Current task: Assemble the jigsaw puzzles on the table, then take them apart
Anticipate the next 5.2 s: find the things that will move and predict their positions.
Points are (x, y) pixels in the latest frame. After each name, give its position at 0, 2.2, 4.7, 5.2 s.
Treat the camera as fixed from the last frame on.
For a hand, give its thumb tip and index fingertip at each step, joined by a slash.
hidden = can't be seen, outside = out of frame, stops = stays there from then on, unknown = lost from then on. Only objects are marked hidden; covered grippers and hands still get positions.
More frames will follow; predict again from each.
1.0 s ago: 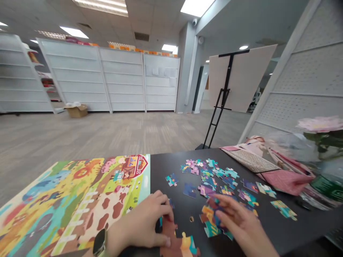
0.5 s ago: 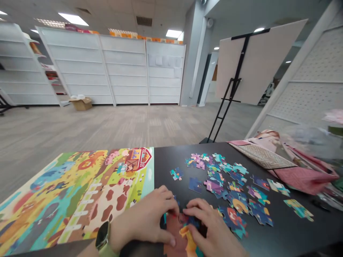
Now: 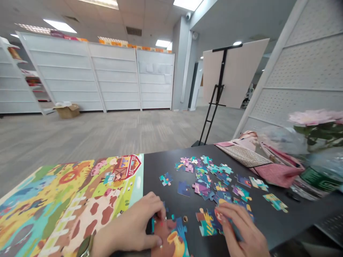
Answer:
bear puzzle section: (170, 239) (170, 239) (169, 212) (175, 216)
red fox puzzle piece: hidden (218, 222) (206, 218) (206, 218)
left hand: (156, 244)/(162, 224) (157, 244)/(161, 230) (155, 229)/(161, 218) (159, 235)/(164, 237)
right hand: (222, 217)/(215, 211) (227, 236)/(227, 219) (168, 239)/(165, 230) unknown

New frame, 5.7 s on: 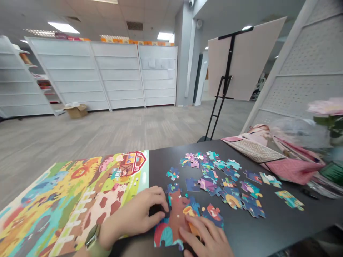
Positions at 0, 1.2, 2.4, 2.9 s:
bear puzzle section: (181, 216) (181, 231) (182, 225) (182, 225)
red fox puzzle piece: (213, 213) (190, 211) (167, 216) (164, 215)
left hand: (163, 215)/(170, 216) (174, 221)/(181, 207) (170, 216)/(172, 215) (166, 218)/(172, 219)
right hand: (187, 242)/(182, 229) (196, 229)/(188, 216) (192, 230)/(178, 215) (192, 231)/(178, 217)

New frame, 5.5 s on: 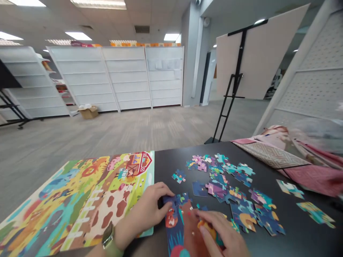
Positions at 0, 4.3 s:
dark blue and maroon puzzle piece: (169, 200) (164, 191)
left hand: (170, 201)/(176, 199) outside

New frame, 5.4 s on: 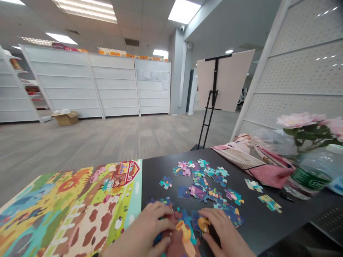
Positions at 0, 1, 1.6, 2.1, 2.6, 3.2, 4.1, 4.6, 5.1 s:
orange owl puzzle piece: (203, 223) (196, 216) (193, 226) (193, 226) (193, 226) (193, 226) (193, 226) (193, 225) (172, 203)
blue and orange puzzle piece: hidden hidden hidden (214, 194) (214, 194) (205, 190) (173, 208) (172, 206) hidden
left hand: (168, 243)/(180, 238) (161, 243)/(169, 248) (159, 243)/(168, 248) (160, 239)/(169, 245) (160, 243)/(168, 245) (162, 244)/(167, 243) (160, 241)/(177, 226) (161, 240)/(179, 226) (161, 251)/(179, 232)
right hand: (207, 231)/(196, 213) (200, 215)/(202, 216) (213, 209)/(207, 203) (227, 207)/(227, 202) (231, 211)/(233, 200) (201, 187)/(199, 190) (175, 204)/(172, 206) (203, 235)/(194, 218) (175, 193)/(171, 192)

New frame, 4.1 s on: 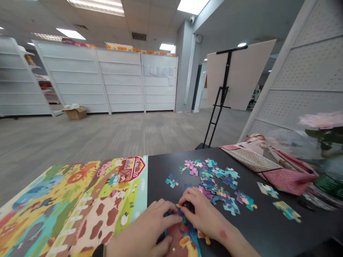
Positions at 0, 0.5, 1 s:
orange owl puzzle piece: (203, 236) (203, 229) (180, 203)
left hand: (167, 241)/(185, 228) (168, 241)/(188, 228) (168, 252)/(187, 234)
right hand: (183, 204)/(179, 205) (213, 239)/(202, 220) (183, 192)/(178, 191)

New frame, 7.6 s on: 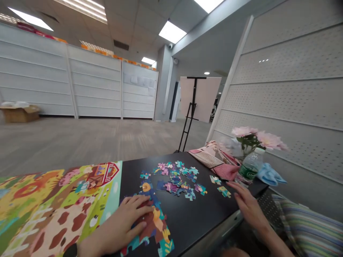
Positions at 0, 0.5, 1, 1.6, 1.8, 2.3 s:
purple and teal puzzle piece: (200, 189) (200, 189) (202, 190) (178, 222) (177, 224) (174, 224)
left hand: (144, 224)/(157, 211) (145, 223)/(158, 210) (143, 222)/(157, 211) (158, 251)/(172, 240) (164, 250)/(172, 238) (165, 236)/(166, 236)
right hand: (231, 197)/(225, 191) (218, 194)/(214, 189) (202, 191)/(197, 182) (175, 225)/(175, 221) (181, 219)/(180, 216) (218, 194)/(216, 191)

